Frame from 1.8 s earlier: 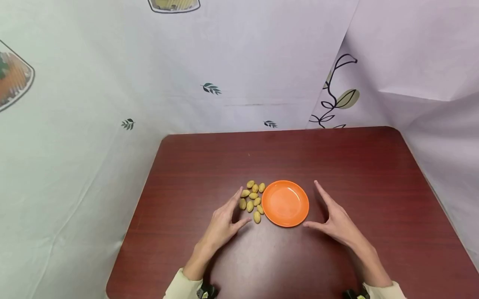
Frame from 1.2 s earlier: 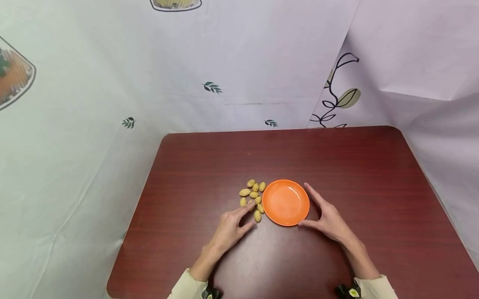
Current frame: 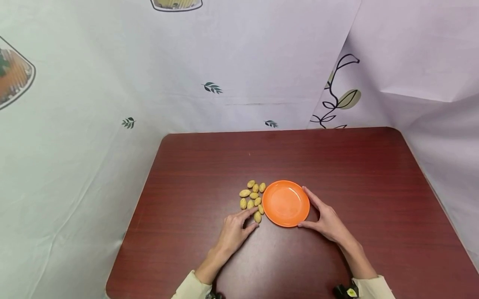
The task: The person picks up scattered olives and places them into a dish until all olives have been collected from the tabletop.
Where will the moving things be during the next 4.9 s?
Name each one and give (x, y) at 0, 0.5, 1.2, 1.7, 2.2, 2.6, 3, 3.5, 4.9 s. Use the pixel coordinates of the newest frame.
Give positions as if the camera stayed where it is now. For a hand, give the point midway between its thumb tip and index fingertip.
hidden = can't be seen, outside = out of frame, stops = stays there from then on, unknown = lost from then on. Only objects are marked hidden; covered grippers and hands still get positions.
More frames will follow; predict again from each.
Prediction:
orange dish: (286, 203) (286, 203) (285, 202) (283, 197) (283, 193) stops
yellow-green olive: (257, 217) (258, 211) (258, 204) (268, 188) (288, 184) (293, 185) stops

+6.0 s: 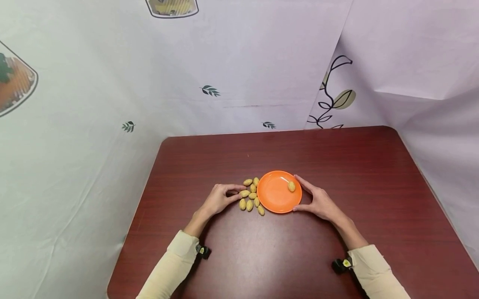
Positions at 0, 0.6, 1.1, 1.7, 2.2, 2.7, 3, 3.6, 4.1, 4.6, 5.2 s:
yellow-green olive: (244, 194) (243, 191) (256, 182) (278, 180) (284, 180) stops
left hand: (241, 194) (239, 191) (253, 183) (277, 180) (283, 179) (285, 179) (285, 179) (267, 173) (248, 177) (246, 182) (247, 183)

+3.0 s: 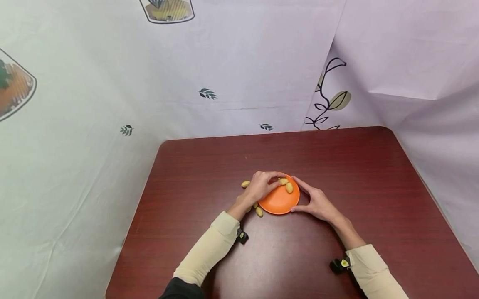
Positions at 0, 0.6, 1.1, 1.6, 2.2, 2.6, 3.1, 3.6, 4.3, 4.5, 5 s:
yellow-green olive: (245, 184) hidden hidden (246, 184) (246, 184) (246, 184) (250, 176) (264, 175) (276, 178) stops
left hand: (283, 180) (264, 175) (246, 178) (244, 183) (245, 184) (244, 183) (248, 175) (263, 174) (277, 177) stops

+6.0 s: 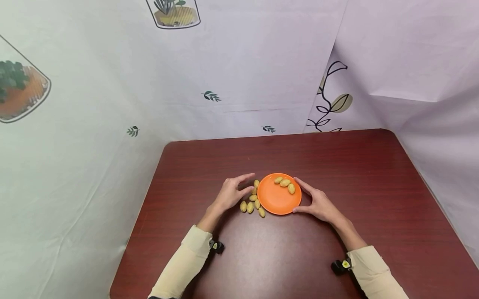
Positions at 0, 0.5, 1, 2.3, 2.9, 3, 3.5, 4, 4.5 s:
yellow-green olive: (243, 207) (243, 207) (241, 211) (248, 193) (278, 194) (281, 195) (288, 197) stops
left hand: (251, 183) (242, 200) (240, 209) (246, 193) (279, 193) (282, 193) (288, 196) stops

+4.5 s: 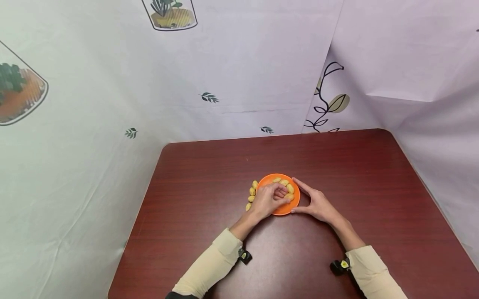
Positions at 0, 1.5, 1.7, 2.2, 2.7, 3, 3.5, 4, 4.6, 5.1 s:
yellow-green olive: (249, 207) (249, 207) (249, 208) (249, 208) (248, 207) (248, 201) (269, 201) (279, 202) (286, 205) (287, 203)
left hand: (288, 197) (249, 206) (248, 208) (247, 210) (245, 208) (246, 202) (268, 200) (279, 203) (282, 205) (284, 205)

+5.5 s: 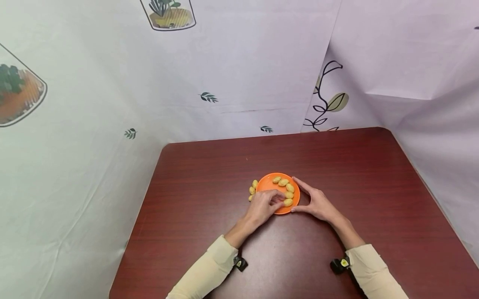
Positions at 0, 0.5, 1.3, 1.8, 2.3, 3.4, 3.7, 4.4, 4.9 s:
yellow-green olive: (251, 199) (251, 199) (251, 199) (251, 199) (252, 198) (249, 194) (255, 190) (276, 190) (279, 189)
left hand: (283, 203) (262, 191) (248, 192) (249, 196) (249, 196) (246, 195) (253, 191) (274, 190) (277, 189)

